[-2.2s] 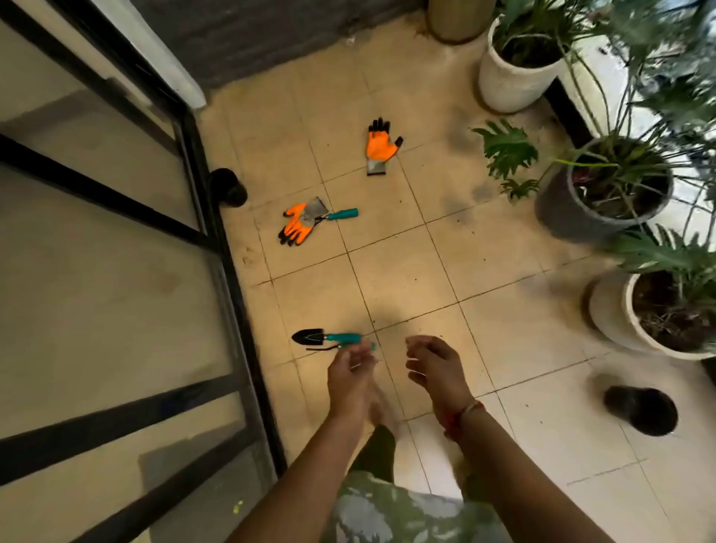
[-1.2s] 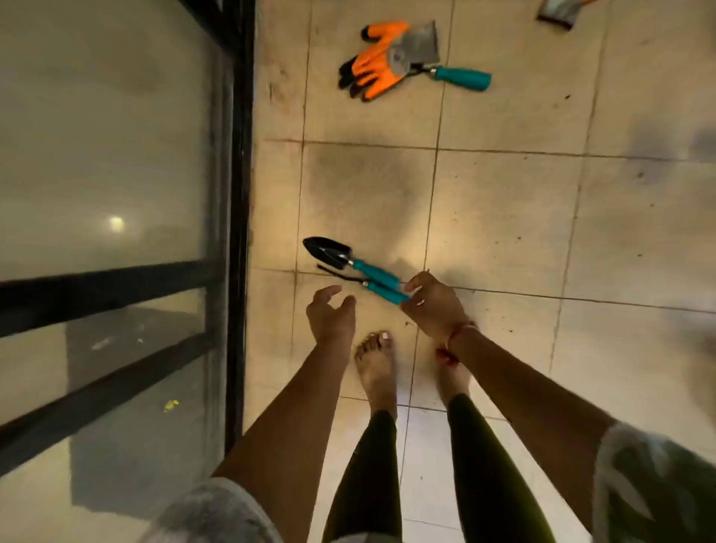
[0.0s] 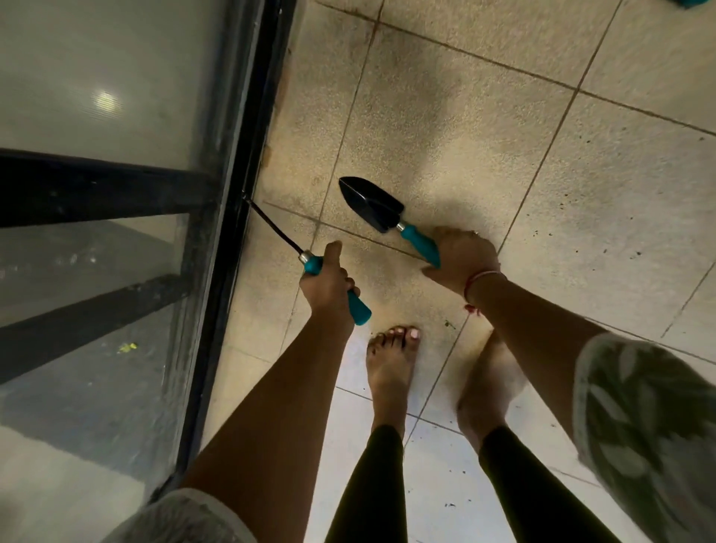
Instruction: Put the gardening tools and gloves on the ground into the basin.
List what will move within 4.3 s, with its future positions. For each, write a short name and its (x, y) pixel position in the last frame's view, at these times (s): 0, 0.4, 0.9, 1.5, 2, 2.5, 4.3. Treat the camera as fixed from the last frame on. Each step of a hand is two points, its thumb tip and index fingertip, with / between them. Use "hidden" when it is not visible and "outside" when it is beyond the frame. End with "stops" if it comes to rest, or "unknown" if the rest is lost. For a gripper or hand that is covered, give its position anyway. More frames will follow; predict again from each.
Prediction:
teal-handled trowel: (397, 224) (426, 174) (637, 50) outside outside outside outside
teal-handled thin weeder: (308, 260) (324, 247) (398, 86) outside hidden hidden outside
left hand: (341, 248)/(335, 264) (364, 221)/(371, 245) outside/(643, 73) outside outside outside outside
right hand: (425, 263)/(435, 231) (426, 255)/(442, 250) outside outside outside (684, 3)/outside outside

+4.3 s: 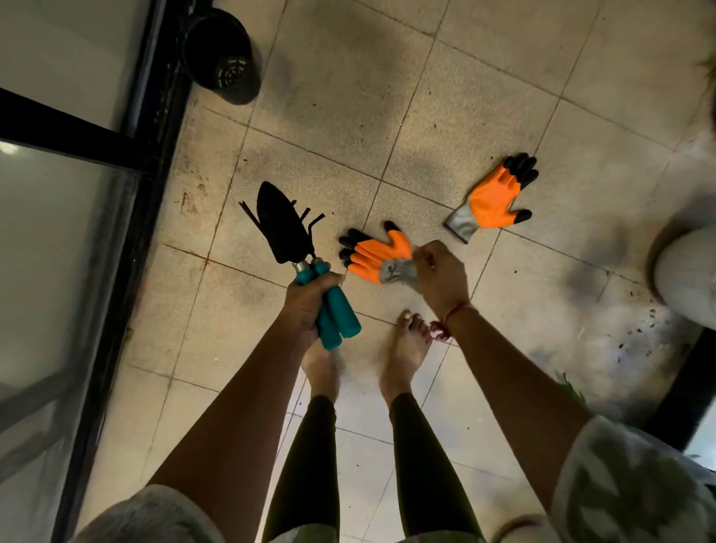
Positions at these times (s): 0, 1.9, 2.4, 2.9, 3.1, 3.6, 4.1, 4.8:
teal-handled trowel: (299, 260) (375, 224) (373, 225) (392, 223) (447, 223) (696, 361) hidden outside
teal-handled thin weeder: (274, 242) (365, 196) (365, 196) hidden hidden hidden hidden hidden
teal-handled hand rake: (321, 269) (385, 244) (382, 244) (407, 246) (472, 241) (708, 382) outside outside
orange and grey glove: (380, 257) (493, 204) (494, 198) (505, 230) (564, 238) outside outside outside
orange and grey glove: (493, 198) (493, 198) (510, 178) (483, 226) (509, 227) (573, 320) (489, 440) outside
left hand: (343, 278)/(332, 271) (396, 259)/(395, 248) (391, 260)/(390, 246) (433, 276)/(419, 256) (507, 291)/(493, 263) outside unknown
right hand: (415, 251)/(416, 255) (406, 329)/(409, 317) (403, 327)/(417, 311) (524, 211)/(520, 209) (624, 223)/(580, 200) outside unknown

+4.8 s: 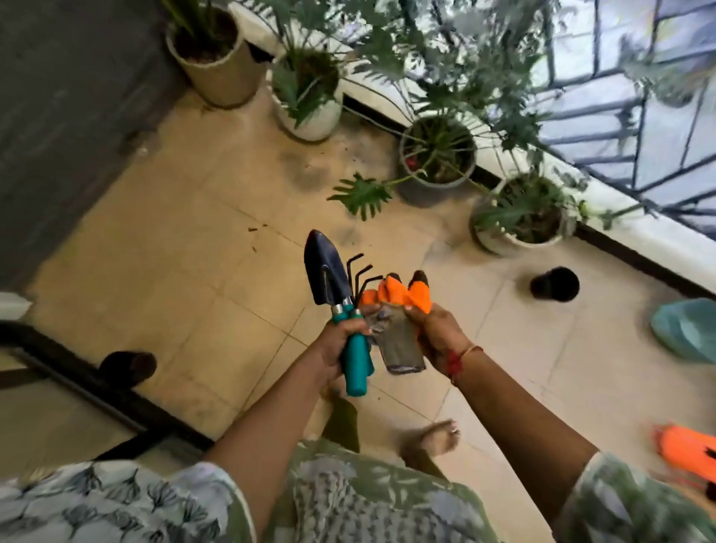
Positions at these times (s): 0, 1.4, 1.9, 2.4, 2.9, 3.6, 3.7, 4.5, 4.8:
teal-handled trowel: (338, 307) (599, 325) (656, 330) outside outside outside outside (701, 334) (702, 335)
teal-handled hand rake: (357, 308) (627, 326) (688, 335) outside outside outside outside (713, 345) (714, 346)
orange and grey glove: (397, 319) (627, 337) (678, 358) outside outside outside outside (709, 359) (708, 353)
orange and grey glove: (405, 311) (711, 333) outside outside outside outside outside outside outside
left hand: (373, 338)/(384, 313) (641, 352)/(634, 332) (708, 356)/(691, 333) outside outside outside outside (711, 360)/(715, 351) (710, 361)/outside
right hand: (403, 310)/(400, 303) (662, 345)/(658, 329) outside/(707, 347) outside outside outside outside outside outside

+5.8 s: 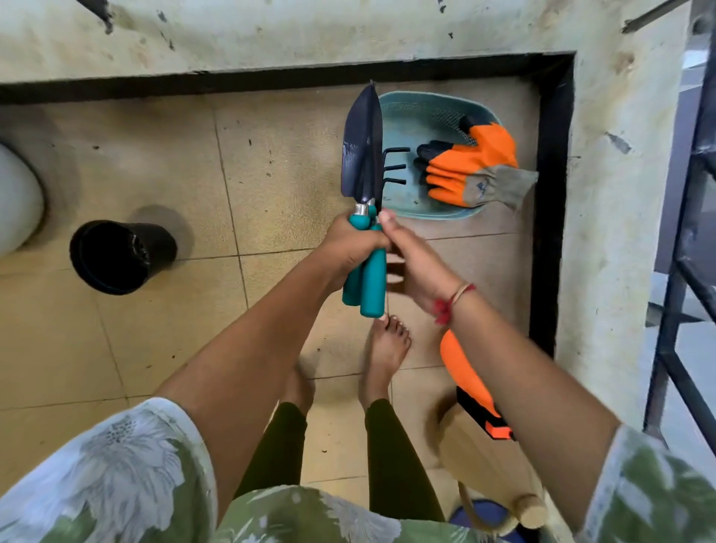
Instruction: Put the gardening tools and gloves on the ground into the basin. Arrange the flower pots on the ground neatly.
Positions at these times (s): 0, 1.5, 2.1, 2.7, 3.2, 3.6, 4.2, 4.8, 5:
teal-handled trowel: (364, 199) (382, 193) stops
teal-handled hand rake: (379, 218) (401, 195) (392, 199) hidden hidden hidden hidden hidden hidden
left hand: (392, 244)/(392, 221) (385, 197)/(355, 176) (348, 215)/(321, 216) outside outside outside outside outside outside
right hand: (375, 218)/(358, 233) (412, 221)/(419, 217) (392, 205)/(411, 191) (19, 512)/(36, 440) outside outside outside outside outside

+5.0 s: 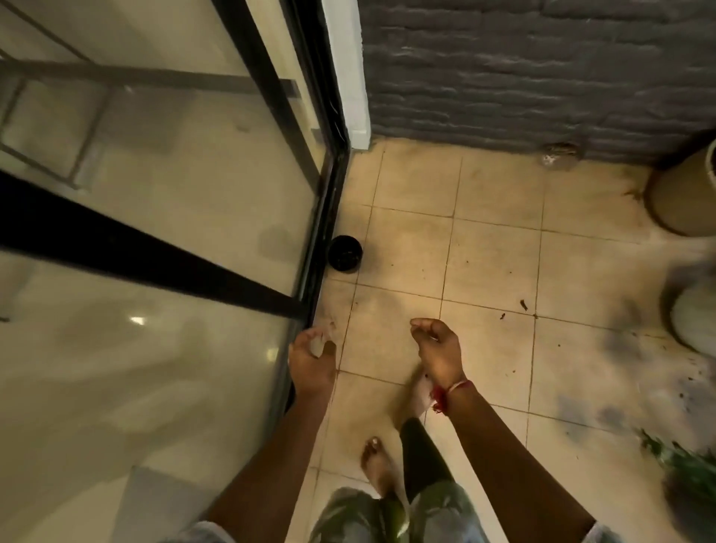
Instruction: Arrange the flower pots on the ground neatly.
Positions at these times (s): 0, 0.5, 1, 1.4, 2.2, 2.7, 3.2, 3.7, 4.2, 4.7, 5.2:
small black plastic pot: (345, 254) (345, 254) (343, 255) (372, 257) (481, 334) outside outside outside outside outside outside
left hand: (330, 343)/(324, 330) (353, 288)/(342, 282) (342, 276)/(339, 261) (363, 275)/(361, 254) (459, 327)/(459, 326) outside outside outside outside outside outside
right hand: (413, 328)/(409, 322) (388, 282)/(385, 281) (347, 261)/(358, 259) (380, 268)/(387, 262) (491, 363)/(504, 355) outside outside outside outside outside outside

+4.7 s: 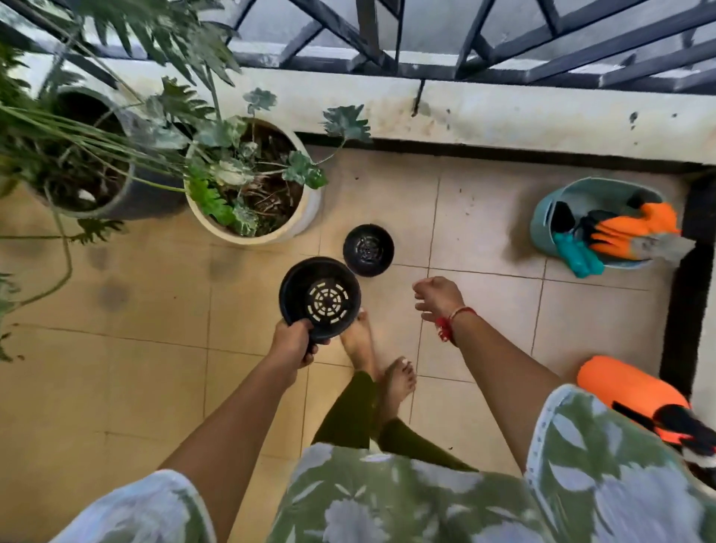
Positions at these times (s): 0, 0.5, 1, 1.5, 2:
small black plastic pot: (320, 298) (320, 279) (352, 239) (376, 199) (378, 193)
small black plastic pot: (368, 250) (368, 250) (432, 212) (458, 198) (458, 202)
left hand: (309, 327)/(313, 322) (316, 303)/(315, 298) (350, 264)/(356, 262) (377, 224)/(386, 224) (379, 210)/(386, 220)
right hand: (415, 286)/(413, 288) (378, 252)/(402, 244) (444, 232)/(447, 223) (471, 219)/(473, 212) (464, 214)/(474, 220)

